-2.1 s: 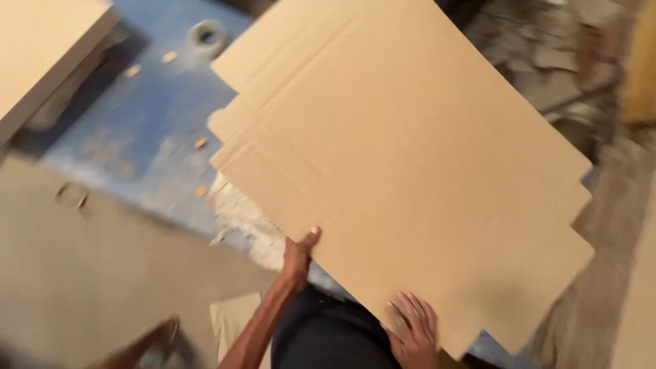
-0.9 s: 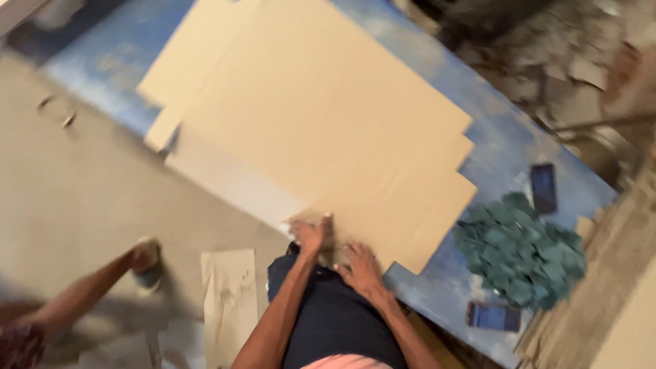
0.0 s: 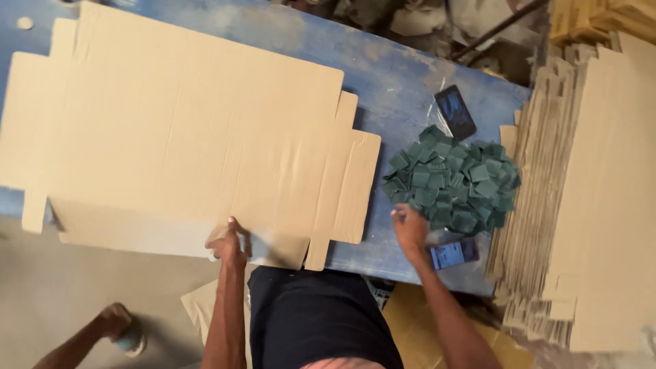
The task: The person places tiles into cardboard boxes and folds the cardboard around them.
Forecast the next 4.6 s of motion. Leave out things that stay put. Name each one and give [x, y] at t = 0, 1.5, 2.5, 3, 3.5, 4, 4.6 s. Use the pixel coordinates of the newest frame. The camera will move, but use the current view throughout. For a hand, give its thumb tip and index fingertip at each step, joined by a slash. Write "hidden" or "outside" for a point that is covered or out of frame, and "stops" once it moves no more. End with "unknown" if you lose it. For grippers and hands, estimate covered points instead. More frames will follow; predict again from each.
die-cut cardboard box sheet: [195, 144] [241, 146] stops
green plastic corner protector: hidden [352, 268] [304, 275] [307, 278] [306, 287] [326, 299] [210, 255]
green plastic corner protector: hidden [413, 279] [393, 272] [393, 273] [384, 268] [323, 225] [319, 218]
left hand: [233, 220]/[210, 249] [351, 267]/[344, 266] [299, 273]/[290, 268] [301, 275]/[294, 270] [302, 286]/[295, 280] [321, 310]/[319, 291] [207, 256]/[206, 257]
right hand: [394, 212]/[398, 208] [419, 277]/[413, 262] [397, 273]/[393, 268] [396, 274]/[394, 273] [387, 267]/[387, 270] [328, 217]/[325, 219] [326, 215]/[324, 215]

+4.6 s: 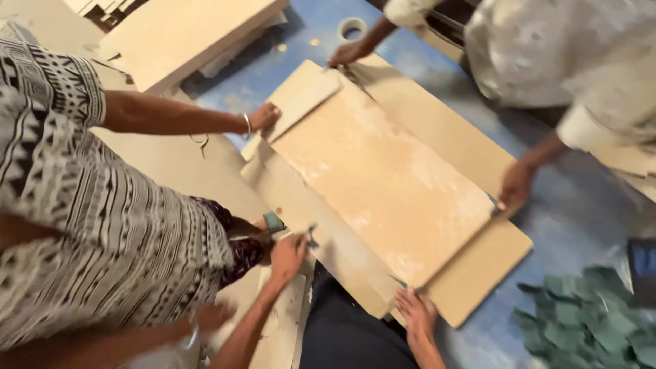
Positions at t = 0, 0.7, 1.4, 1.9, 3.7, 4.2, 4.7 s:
die-cut cardboard box sheet: [381, 187] [357, 170] [371, 170] [362, 177] [352, 171] [367, 179] [434, 151]
green plastic corner protector: [309, 238] [252, 140] hidden hidden hidden hidden hidden
green plastic corner protector: [402, 285] [403, 303] hidden hidden hidden hidden hidden
left hand: [307, 236]/[305, 238] [253, 139]/[250, 143] [258, 145]/[263, 147] [260, 149]/[256, 146] unknown
right hand: [410, 287]/[407, 287] [408, 299]/[405, 296] [409, 320]/[411, 322] [406, 309]/[434, 298] [394, 296]/[384, 291] [407, 309]/[401, 296] outside

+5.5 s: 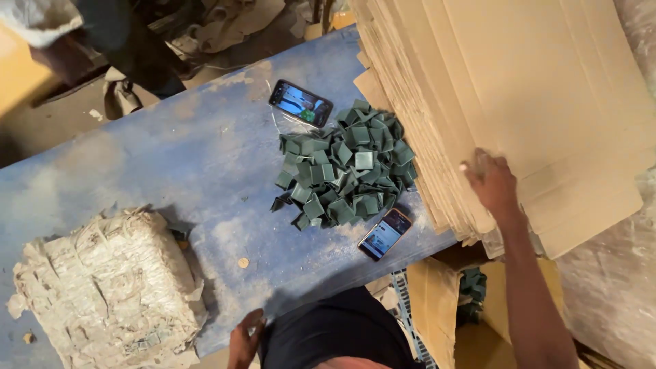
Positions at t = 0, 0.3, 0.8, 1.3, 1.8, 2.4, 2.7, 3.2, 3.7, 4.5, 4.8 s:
die-cut cardboard box sheet: [548, 108] [565, 93] [317, 165] [113, 310] [102, 308] [94, 272] [98, 270] [97, 287] [106, 273] stops
green plastic corner protector: hidden hidden hidden hidden hidden hidden hidden hidden [306, 204] [274, 333] [278, 342]
green plastic corner protector: hidden hidden hidden hidden hidden hidden hidden [343, 204] [376, 256] [421, 230] [421, 227]
left hand: [264, 320]/[260, 310] [282, 271]/[278, 256] [258, 237]/[273, 236] outside/[146, 368] [180, 358]/outside [180, 331]/[143, 352] [177, 327]/[137, 348] [233, 323]/[196, 321] [314, 208]/[297, 196] [269, 331]/[265, 329] [277, 341]/[237, 345]
right hand: [463, 168]/[481, 149] [474, 169]/[476, 177] [367, 317]/[363, 300] [230, 354]/[209, 350] [187, 354]/[176, 335] [275, 265]/[287, 246] [283, 259]/[290, 240] [331, 208]/[345, 203] [372, 263]/[383, 258] [419, 228]/[418, 195] [420, 225]/[416, 191]

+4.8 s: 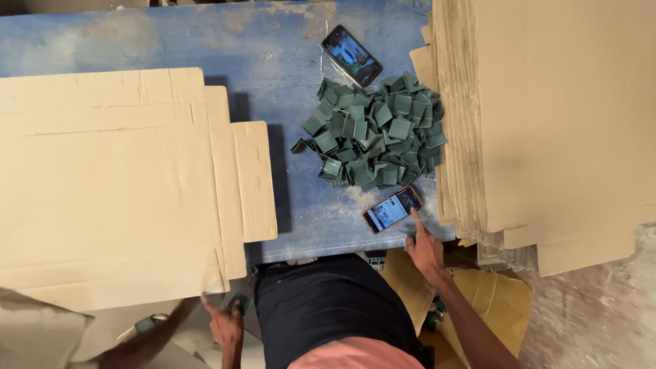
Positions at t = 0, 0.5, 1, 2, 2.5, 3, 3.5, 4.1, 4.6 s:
green plastic corner protector: [239, 304] [242, 301] [250, 303] [258, 292] [88, 311] outside outside outside hidden
green plastic corner protector: [410, 242] [409, 242] [395, 241] [371, 238] [247, 224] [250, 232] [237, 237] [247, 243] hidden
left hand: [238, 303]/[198, 294] [239, 302]/[198, 295] [245, 300]/[237, 297] [253, 303]/[252, 288] [85, 318]/[92, 316] outside outside outside outside
right hand: [409, 239]/[417, 207] [407, 237]/[414, 208] [406, 235]/[416, 208] [366, 235]/[367, 229] [246, 223]/[249, 228] [252, 224]/[258, 225] [236, 231]/[245, 230] [241, 235]/[256, 232] [268, 229]/[284, 224]

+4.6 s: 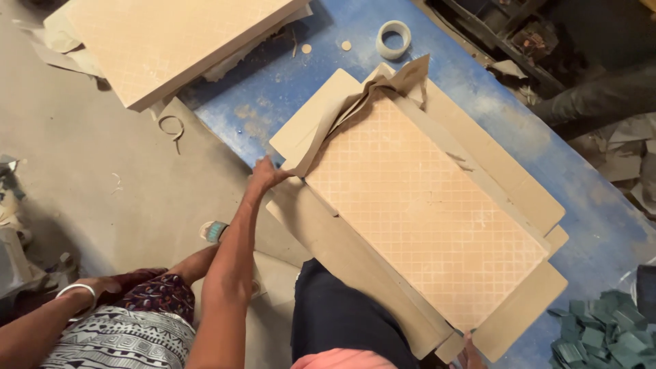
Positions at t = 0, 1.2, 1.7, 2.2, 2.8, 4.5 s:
die-cut cardboard box sheet: [418, 213] [400, 202] [403, 201] [406, 211] [411, 206] [414, 214]
green plastic corner protector: hidden [455, 335] [470, 339] [457, 341] hidden hidden
left hand: [295, 173]/[271, 157] [279, 171]/[282, 176] [277, 165]/[279, 174] [276, 176]/[276, 187] [275, 163]/[276, 158] [313, 165]/[296, 164]
right hand: [468, 333]/[465, 331] [468, 330]/[466, 327] [467, 333]/[468, 328] [455, 336]/[457, 331] [441, 319]/[442, 316] [452, 324]/[454, 321]

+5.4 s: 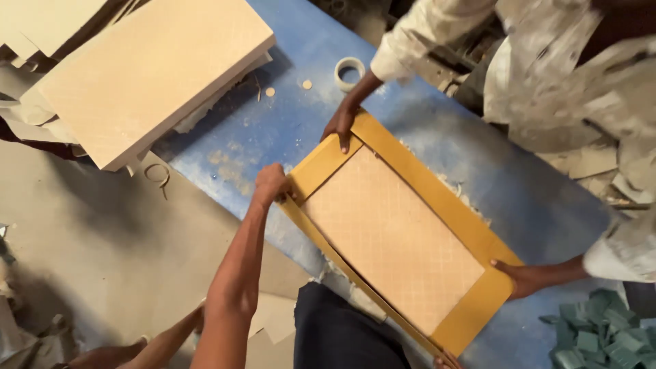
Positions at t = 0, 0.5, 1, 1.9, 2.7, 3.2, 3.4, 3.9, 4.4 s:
die-cut cardboard box sheet: [398, 236] [401, 217] [437, 238] [631, 209] hidden hidden hidden hidden hidden
die-cut cardboard box sheet: outside outside outside outside [534, 315] [381, 246] [368, 235] [371, 221] [404, 226]
left hand: [291, 188]/[282, 186] [342, 268]/[367, 250] [378, 279]/[394, 259] outside [369, 298]/[370, 305] [342, 322]/[327, 315] [338, 320]/[341, 321] [377, 282]/[358, 264] [483, 288]/[467, 265]

